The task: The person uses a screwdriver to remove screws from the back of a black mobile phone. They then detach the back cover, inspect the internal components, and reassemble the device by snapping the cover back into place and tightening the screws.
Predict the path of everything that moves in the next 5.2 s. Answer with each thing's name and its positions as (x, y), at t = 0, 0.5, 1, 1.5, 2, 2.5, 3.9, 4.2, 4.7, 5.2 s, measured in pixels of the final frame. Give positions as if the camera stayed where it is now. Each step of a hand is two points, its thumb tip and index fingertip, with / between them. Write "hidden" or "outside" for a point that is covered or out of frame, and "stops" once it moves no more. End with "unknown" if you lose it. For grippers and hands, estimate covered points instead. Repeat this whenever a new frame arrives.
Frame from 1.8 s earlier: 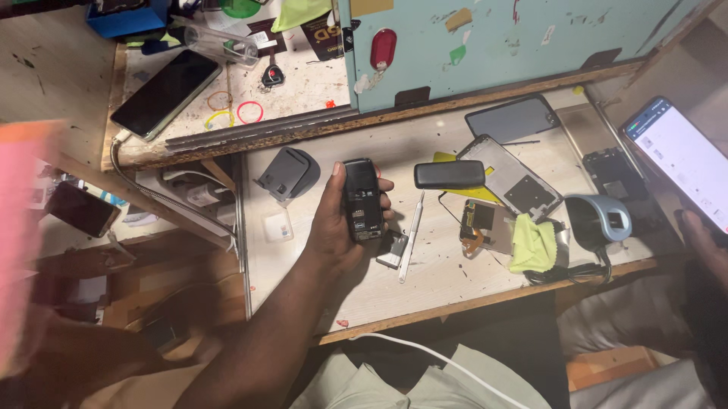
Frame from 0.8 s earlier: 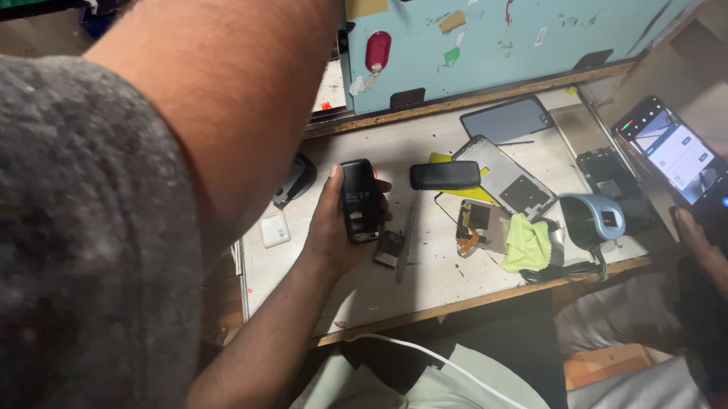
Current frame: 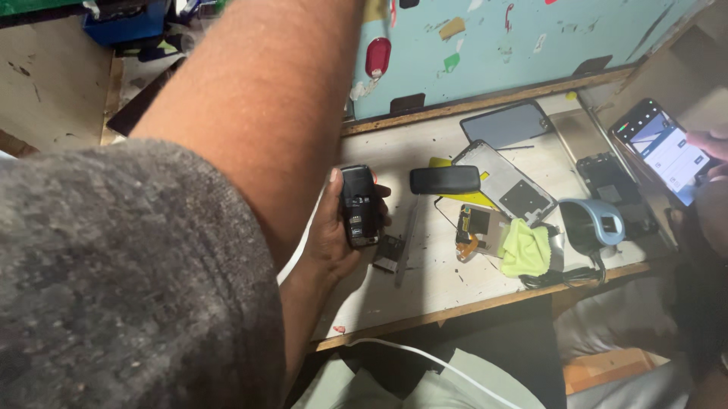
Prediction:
black keypad mobile phone: (361, 206) (349, 205) (340, 210) (336, 210) (343, 211) (354, 214) (405, 205) (413, 201) (405, 209) (386, 215)
left hand: (332, 172)/(368, 178) (317, 177)/(357, 183) (309, 177)/(350, 186) (304, 179)/(343, 188) (311, 180)/(358, 196) (327, 182)/(369, 186) (377, 258)/(395, 219) (379, 253)/(399, 214) (391, 224)/(390, 198) (384, 241)/(382, 182)
right hand: (688, 189)/(692, 148) (659, 205)/(680, 162) (557, 262)/(568, 254) (513, 248)/(524, 241) (365, 248)/(395, 206) (352, 268)/(374, 221) (389, 234)/(431, 174) (398, 235)/(442, 177) (392, 237)/(425, 179) (382, 267)/(389, 192)

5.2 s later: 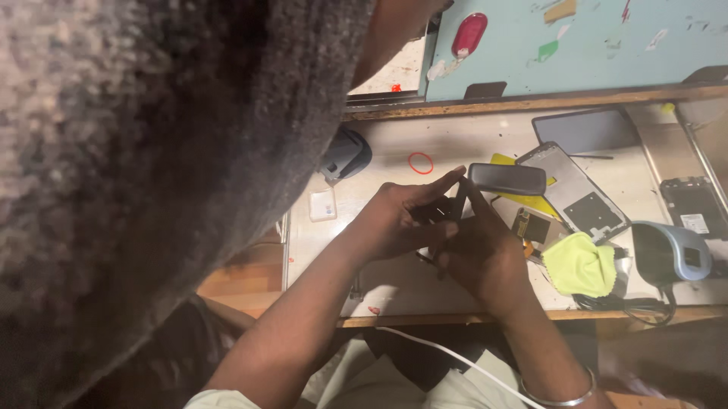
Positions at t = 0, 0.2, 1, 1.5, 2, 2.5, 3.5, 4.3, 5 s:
black keypad mobile phone: (458, 204) (459, 205) (456, 202) (457, 205) (461, 208) (465, 210) (446, 204) (465, 222) (446, 188)
left hand: (450, 231)/(461, 169) (447, 233)/(464, 172) (451, 223)/(466, 159) (447, 229)/(460, 166) (448, 226)/(467, 169) (452, 227)/(466, 168) (437, 192)/(459, 173) (453, 228)/(445, 229) (440, 190)/(435, 141)
right hand: (442, 258)/(467, 181) (447, 260)/(466, 186) (445, 241)/(466, 186) (446, 243)/(462, 190) (459, 239)/(464, 193) (462, 241)/(455, 201) (466, 228)/(478, 193) (492, 213)/(478, 211) (449, 232)/(462, 202)

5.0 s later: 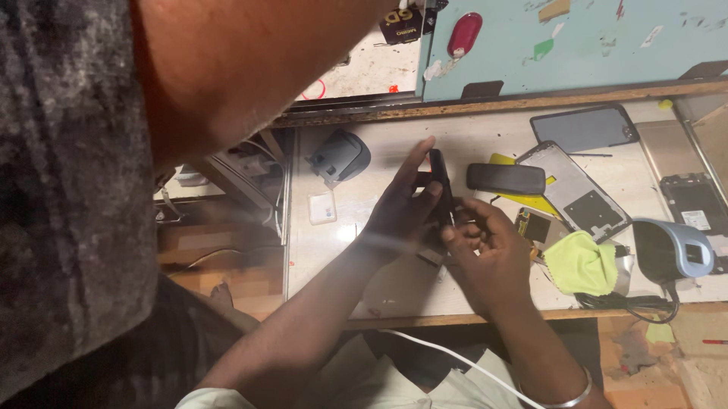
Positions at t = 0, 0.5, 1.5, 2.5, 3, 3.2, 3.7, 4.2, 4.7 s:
black keypad mobile phone: (442, 189) (452, 191) (414, 178) (417, 189) (434, 212) (442, 215) (442, 221) (447, 223) (445, 228)
slim silver screwdriver: hidden hidden (441, 256) (441, 251) (582, 241) (527, 242) (518, 244) (524, 243) (527, 241)
left hand: (436, 191)/(431, 143) (450, 215)/(444, 147) (389, 177)/(424, 152) (398, 172)/(430, 174) (427, 183)/(462, 184) (437, 194)/(474, 177) (442, 202)/(480, 181) (448, 205)/(474, 177) (447, 204)/(477, 187)
right hand: (447, 233)/(459, 202) (453, 233)/(460, 203) (446, 232)/(445, 228) (470, 248)/(461, 238) (537, 225)/(539, 209) (504, 233)/(507, 212) (496, 232)/(498, 213) (501, 225)/(494, 213) (493, 227)/(493, 213)

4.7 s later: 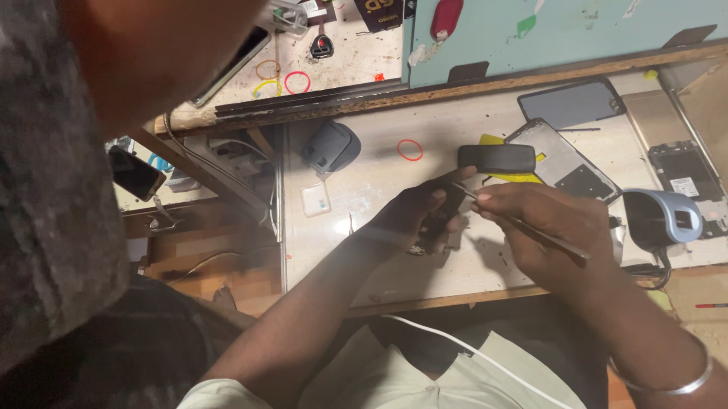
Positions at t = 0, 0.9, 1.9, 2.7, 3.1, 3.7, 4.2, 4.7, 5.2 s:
black keypad mobile phone: (440, 216) (434, 211) (436, 215) (437, 212) (437, 215) (423, 191) (432, 192) (446, 189) (450, 192)
slim silver screwdriver: (521, 223) (521, 230) (524, 211) (521, 213) (512, 251) (455, 214) hidden hidden hidden
left hand: (440, 192)/(470, 173) (425, 177)/(470, 177) (432, 181)/(472, 168) (436, 179)/(471, 164) (443, 187)/(473, 169) (411, 158)/(415, 138) (422, 168)/(427, 154) (446, 190)/(436, 147) (444, 200)/(441, 152)
right hand: (487, 211)/(486, 196) (491, 217)/(491, 202) (501, 197)/(490, 186) (489, 196)/(484, 185) (480, 223)/(465, 224) (446, 218)/(464, 194) (431, 238)/(449, 204) (447, 230)/(457, 197) (463, 230)/(462, 192)

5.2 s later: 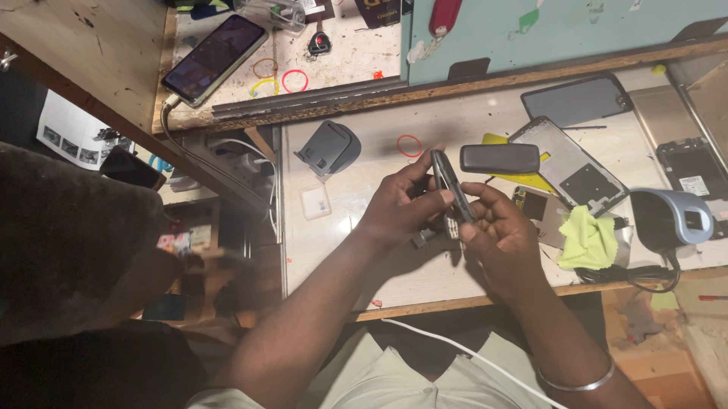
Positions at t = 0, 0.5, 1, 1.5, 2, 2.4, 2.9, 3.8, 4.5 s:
left hand: (447, 198)/(443, 149) (446, 197)/(435, 151) (447, 204)/(447, 150) (443, 209)/(450, 159) (439, 213)/(448, 169) (447, 202)/(445, 163) (445, 197)/(435, 141) stops
right hand: (466, 229)/(465, 189) (456, 225)/(455, 197) (460, 226)/(455, 190) (466, 230)/(459, 200) (466, 233)/(458, 205) (454, 232)/(450, 198) (456, 220)/(459, 212) (455, 224)/(455, 205) (457, 224)/(453, 206)

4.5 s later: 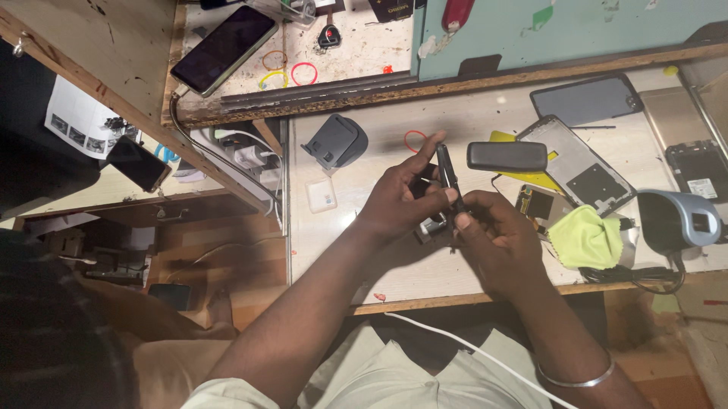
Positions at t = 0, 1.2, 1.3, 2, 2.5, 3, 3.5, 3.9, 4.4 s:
black keypad mobile phone: (449, 182) (450, 182) (450, 183) (451, 183) (447, 182) (444, 177) (434, 171) (448, 179) (449, 182)
left hand: (449, 200)/(441, 136) (453, 201)/(442, 140) (452, 200)/(442, 140) (454, 204)/(442, 136) (450, 202)/(441, 135) (446, 189)/(431, 130) (436, 179)/(417, 131) (451, 193)/(434, 136) (455, 201)/(443, 141)
right hand: (461, 222)/(458, 205) (457, 225)/(462, 202) (456, 225)/(462, 202) (458, 223)/(454, 197) (458, 221)/(453, 196) (450, 225)/(476, 181) outside/(667, 131) (449, 228)/(489, 177) (453, 221)/(459, 194)

